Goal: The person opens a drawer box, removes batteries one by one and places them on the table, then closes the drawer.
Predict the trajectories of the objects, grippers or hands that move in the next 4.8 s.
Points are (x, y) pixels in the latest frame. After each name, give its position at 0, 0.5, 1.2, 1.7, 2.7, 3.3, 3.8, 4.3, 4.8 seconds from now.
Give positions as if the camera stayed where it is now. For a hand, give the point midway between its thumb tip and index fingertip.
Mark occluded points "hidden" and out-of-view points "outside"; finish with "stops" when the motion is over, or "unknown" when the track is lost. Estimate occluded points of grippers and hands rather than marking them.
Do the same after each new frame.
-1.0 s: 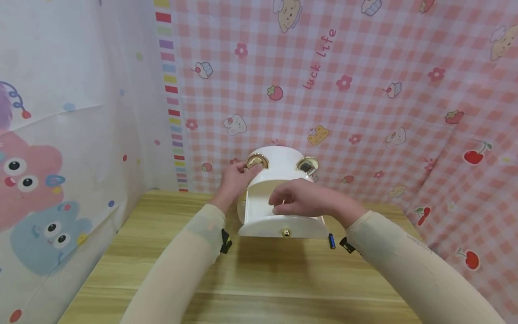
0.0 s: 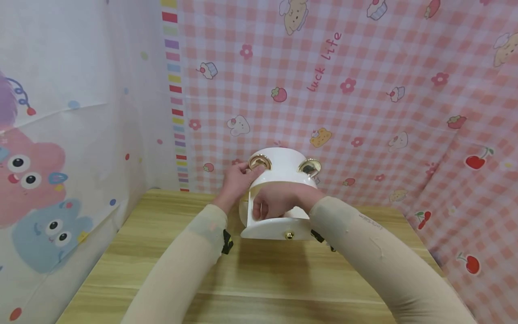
black and gold battery: hidden hidden hidden (263, 216) (268, 215) (266, 211) (270, 199) (296, 187) (328, 185)
right hand: (260, 219) (255, 224) (259, 226) (259, 217) (266, 212) (262, 212) (270, 199) (295, 187) (324, 182)

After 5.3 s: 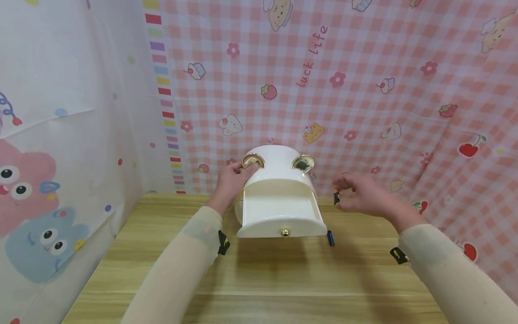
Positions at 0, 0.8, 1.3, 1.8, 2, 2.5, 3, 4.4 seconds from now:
black and gold battery: (336, 197) (345, 210) (346, 218) (344, 227) (343, 230) (340, 235) (336, 237) (336, 238)
right hand: (329, 194) (336, 205) (337, 214) (335, 222) (335, 224) (331, 229) (329, 230) (328, 233)

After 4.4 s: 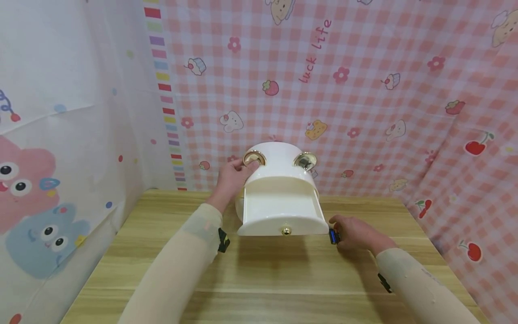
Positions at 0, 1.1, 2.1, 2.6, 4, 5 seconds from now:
white arched drawer with gold knob: (282, 215) (282, 215) (282, 215) (282, 215) (282, 214) (279, 198)
right hand: (330, 232) (328, 233) (326, 224) (311, 237) (280, 230) (276, 209)

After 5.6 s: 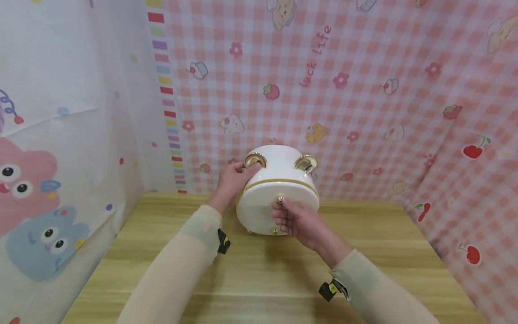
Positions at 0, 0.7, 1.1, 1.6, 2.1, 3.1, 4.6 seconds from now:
white rectangular drawer with gold knob: (270, 217) (270, 217) (270, 217) (278, 214) (278, 214) (278, 216) (280, 225)
right hand: (275, 201) (275, 198) (278, 217) (274, 214) (273, 214) (273, 217) (274, 235)

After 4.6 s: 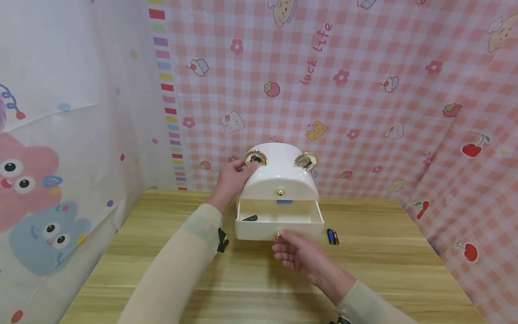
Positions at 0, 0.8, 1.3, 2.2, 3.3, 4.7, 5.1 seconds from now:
white rectangular drawer with gold knob: (279, 221) (281, 227) (281, 229) stops
light blue battery: (284, 202) (284, 202) (284, 202) (284, 202) hidden (284, 220) (286, 218)
right hand: (274, 232) (276, 241) (276, 245) (276, 251) (280, 217) (286, 222) (283, 221)

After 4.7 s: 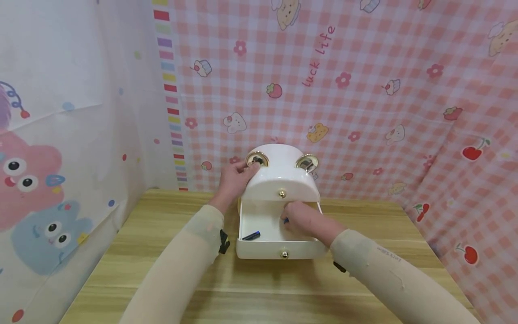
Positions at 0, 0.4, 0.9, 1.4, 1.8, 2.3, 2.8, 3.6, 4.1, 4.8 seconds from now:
light blue battery: (286, 221) (287, 219) (287, 220) (282, 221) (298, 212) (346, 206) (350, 226) (347, 235) (343, 238) (342, 238)
right hand: (287, 223) (284, 222) (283, 222) (277, 223) (293, 211) (336, 204) (340, 223) (339, 231) (335, 232) (333, 233)

